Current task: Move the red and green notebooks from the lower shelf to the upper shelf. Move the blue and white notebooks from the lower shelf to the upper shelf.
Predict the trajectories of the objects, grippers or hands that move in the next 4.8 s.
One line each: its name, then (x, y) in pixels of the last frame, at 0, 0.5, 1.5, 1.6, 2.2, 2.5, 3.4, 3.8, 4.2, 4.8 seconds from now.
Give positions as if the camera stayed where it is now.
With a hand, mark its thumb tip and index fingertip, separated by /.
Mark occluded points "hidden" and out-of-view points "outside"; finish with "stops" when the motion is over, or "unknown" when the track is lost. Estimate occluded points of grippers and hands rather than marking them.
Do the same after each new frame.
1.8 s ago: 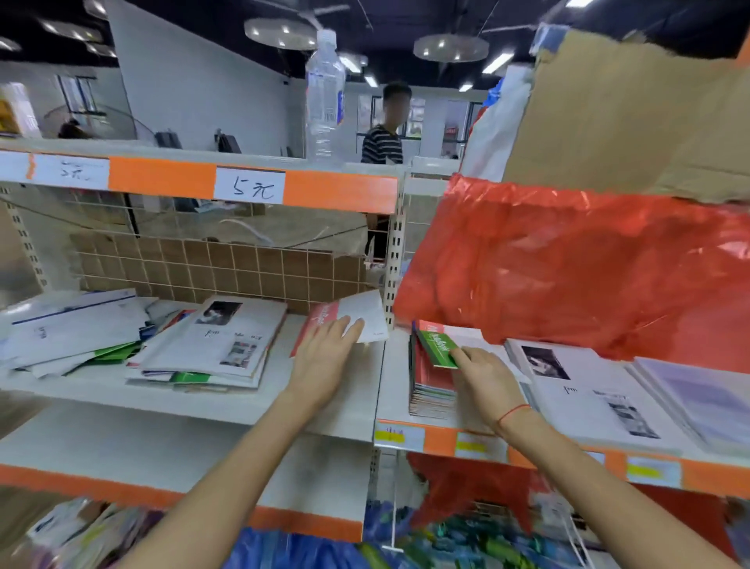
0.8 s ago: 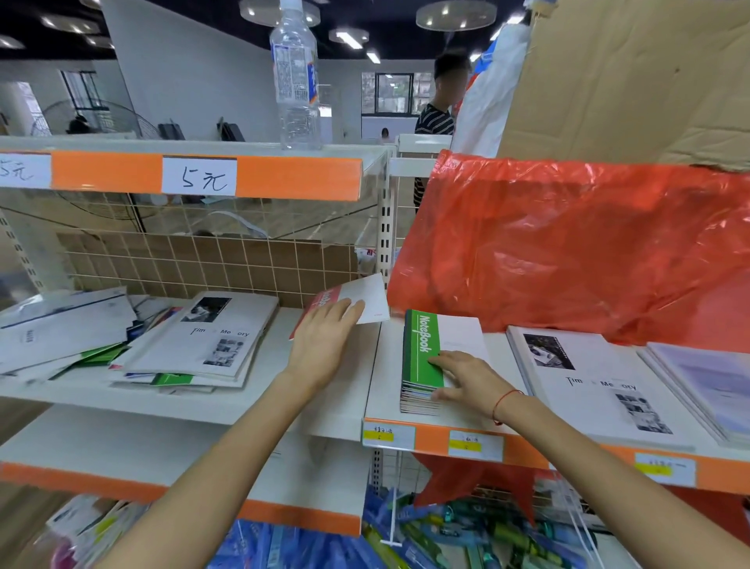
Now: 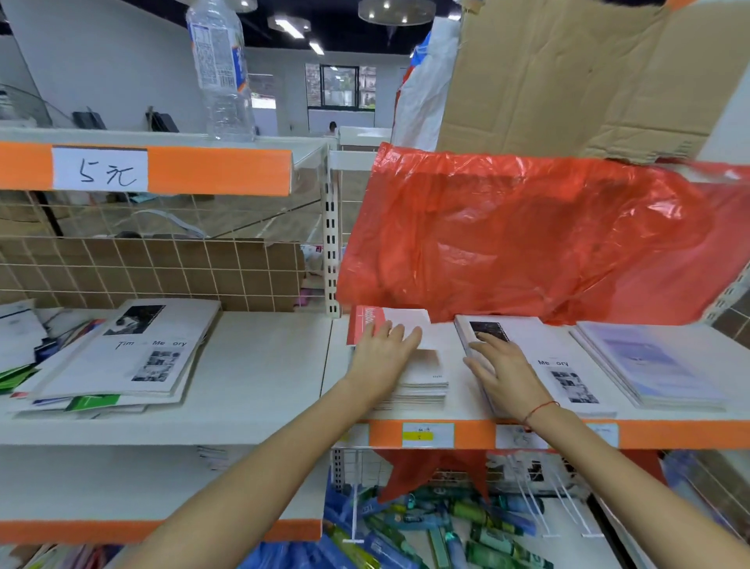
blue and white notebook: (14, 338) (14, 338) (14, 338) (14, 338) (14, 338) (14, 338) (14, 338) outside outside outside
left hand: (388, 355)/(409, 340) (407, 380)/(406, 357) (301, 363)/(296, 346) (244, 378)/(242, 368) outside outside outside outside outside outside
right hand: (464, 357)/(471, 349) (456, 364)/(458, 352) (381, 359)/(380, 347) (347, 363)/(345, 348) (58, 433)/(55, 408) (42, 424)/(55, 399) (4, 395)/(102, 344) stops

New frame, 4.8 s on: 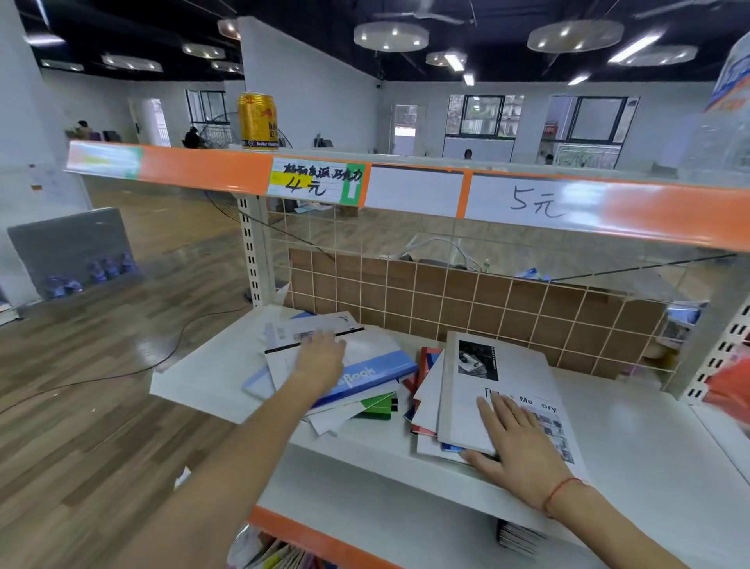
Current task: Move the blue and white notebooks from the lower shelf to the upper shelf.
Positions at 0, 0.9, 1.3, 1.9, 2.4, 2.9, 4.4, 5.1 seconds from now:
blue and white notebook: (357, 363) (339, 365) (332, 375) (332, 372) (355, 380) (482, 442) outside outside
white Time Memory notebook with photos: (502, 397) (502, 397) (502, 397) (508, 397) (519, 382) (657, 442) outside outside
left hand: (336, 357)/(336, 344) (383, 384)/(379, 361) (387, 416)/(369, 364) (311, 414)/(361, 378) (337, 410)/(386, 367) (427, 498)/(510, 429) outside outside
right hand: (474, 449)/(479, 388) (475, 450)/(476, 390) (471, 452)/(475, 391) (524, 461)/(496, 412) (601, 435)/(559, 407) outside outside outside

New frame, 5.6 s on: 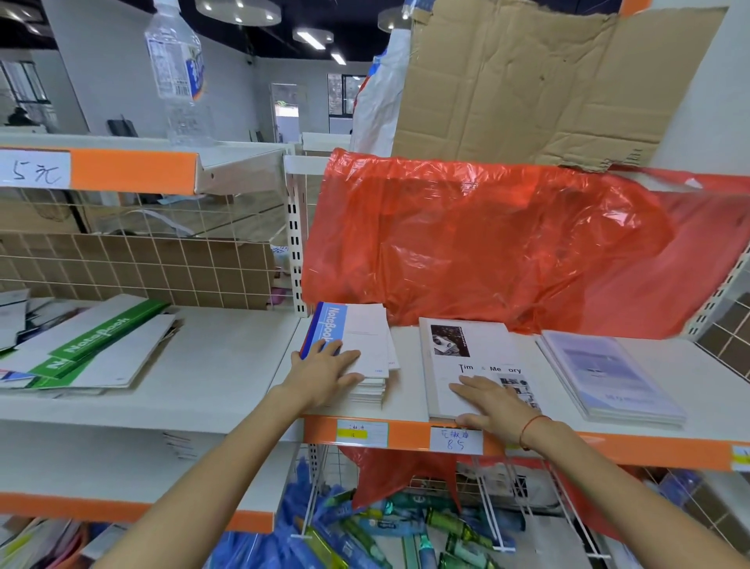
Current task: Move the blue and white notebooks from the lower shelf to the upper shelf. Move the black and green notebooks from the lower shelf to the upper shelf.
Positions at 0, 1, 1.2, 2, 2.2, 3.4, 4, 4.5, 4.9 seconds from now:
blue and white notebook: (347, 340) (355, 344) (356, 343) (354, 343) (354, 343) (387, 329) stops
black, grey and white notebook: outside outside outside outside outside outside outside outside (17, 341)
left hand: (360, 371)/(357, 350) (318, 384)/(309, 362) (321, 382)/(306, 363) (317, 378)/(300, 358) (316, 378)/(299, 357) outside outside outside outside
right hand: (453, 416)/(449, 379) (386, 390)/(386, 380) (368, 385)/(381, 390) (367, 380)/(388, 378) (368, 379)/(388, 379) (109, 417)/(130, 373) (13, 399)/(44, 357) (35, 368)/(78, 325) (24, 403)/(29, 374)

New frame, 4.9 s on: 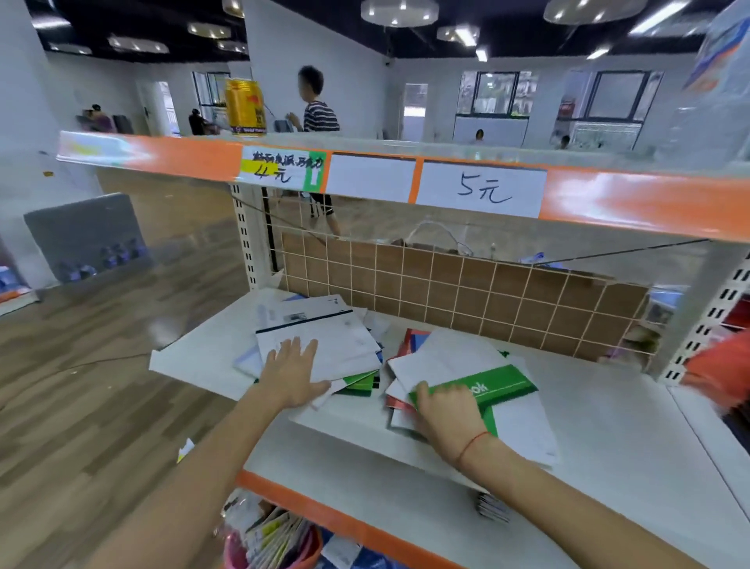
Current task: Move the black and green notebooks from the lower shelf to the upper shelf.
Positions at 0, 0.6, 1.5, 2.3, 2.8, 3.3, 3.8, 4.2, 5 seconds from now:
black, grey and white notebook: (322, 345) (335, 339) (344, 349) (332, 370) (327, 366) (333, 356) (535, 377) outside outside
green and white notebook: (462, 371) (465, 382) (465, 384) (458, 391) (450, 405) (492, 396) (721, 454) outside outside
left hand: (328, 379)/(314, 336) (292, 344)/(310, 330) (357, 291)/(368, 276) (343, 429)/(343, 352) (320, 415)/(346, 371) (320, 406)/(348, 368) (504, 475)/(567, 432) outside outside
right hand: (427, 450)/(436, 419) (441, 376)/(458, 365) (450, 389)/(462, 374) (448, 436)/(466, 395) (493, 467)/(472, 428) (572, 475)/(532, 421) outside outside outside

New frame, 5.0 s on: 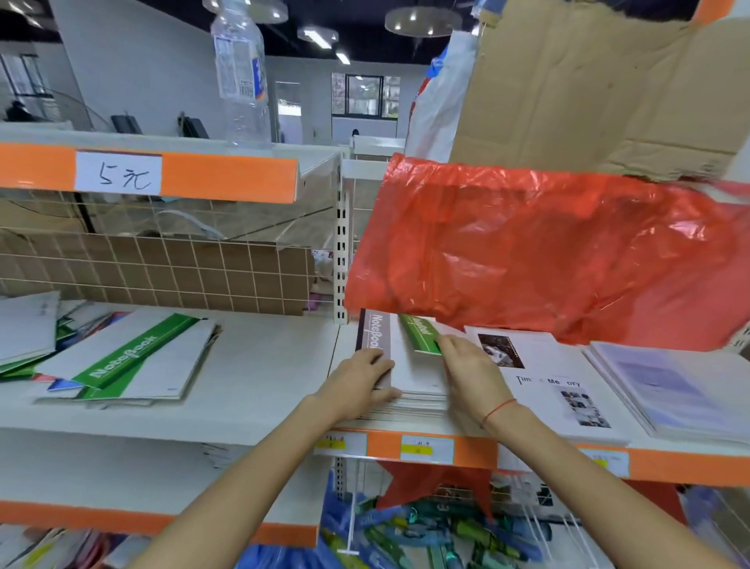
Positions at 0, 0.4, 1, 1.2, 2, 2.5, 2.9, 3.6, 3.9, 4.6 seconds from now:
black, grey and white notebook: (396, 352) (364, 348) hidden hidden hidden hidden hidden hidden hidden hidden
green and white notebook: (431, 337) (408, 347) (403, 351) stops
left hand: (400, 388)/(392, 357) (388, 397)/(382, 343) (388, 394)/(380, 354) (385, 395)/(382, 360) (375, 402)/(366, 381) (380, 404)/(368, 385) (375, 396)/(369, 382) (369, 397)/(367, 382) (363, 422)/(366, 402) (359, 411)/(366, 397)
right hand: (463, 383)/(442, 352) (402, 378)/(389, 353) (436, 411)/(437, 379) (432, 417)/(442, 401) (435, 410)/(451, 404) (438, 415)/(458, 402) (447, 403)/(463, 402) (450, 404)/(464, 404) (465, 414)/(457, 411) (453, 406)/(456, 413)

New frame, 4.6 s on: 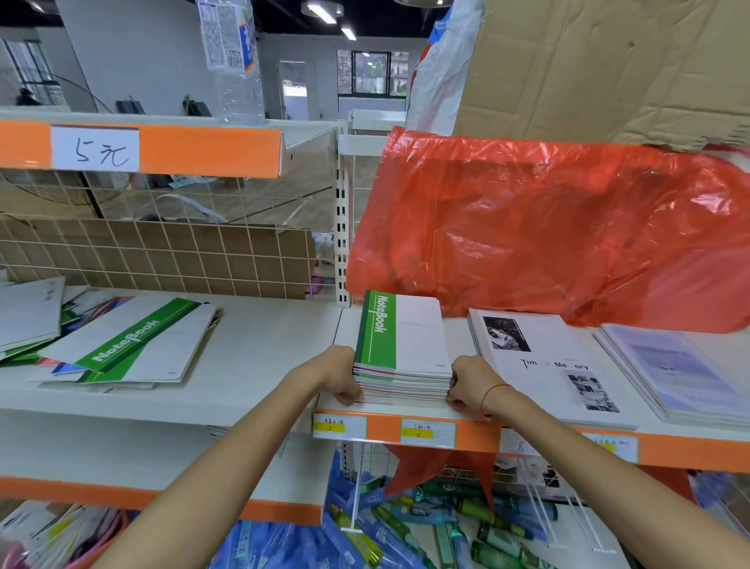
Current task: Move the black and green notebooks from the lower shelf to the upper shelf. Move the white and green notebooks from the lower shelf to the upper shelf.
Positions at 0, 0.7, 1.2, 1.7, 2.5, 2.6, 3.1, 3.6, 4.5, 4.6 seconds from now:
large white notebook with small picture: (28, 311) (28, 311) (28, 311) (28, 311) (28, 311) (29, 321) (46, 320) outside (52, 360) (60, 358)
left hand: (359, 394)/(366, 380) (351, 368)/(342, 336) (220, 410)/(225, 348) outside outside outside outside outside outside outside
right hand: (455, 389)/(457, 396) (474, 356)/(462, 342) (322, 360)/(316, 332) (127, 381)/(132, 349) (78, 360)/(117, 331) (61, 360)/(109, 323) (67, 341)/(106, 328) (66, 341)/(104, 332) (77, 345)/(104, 333) (79, 344)/(105, 331)

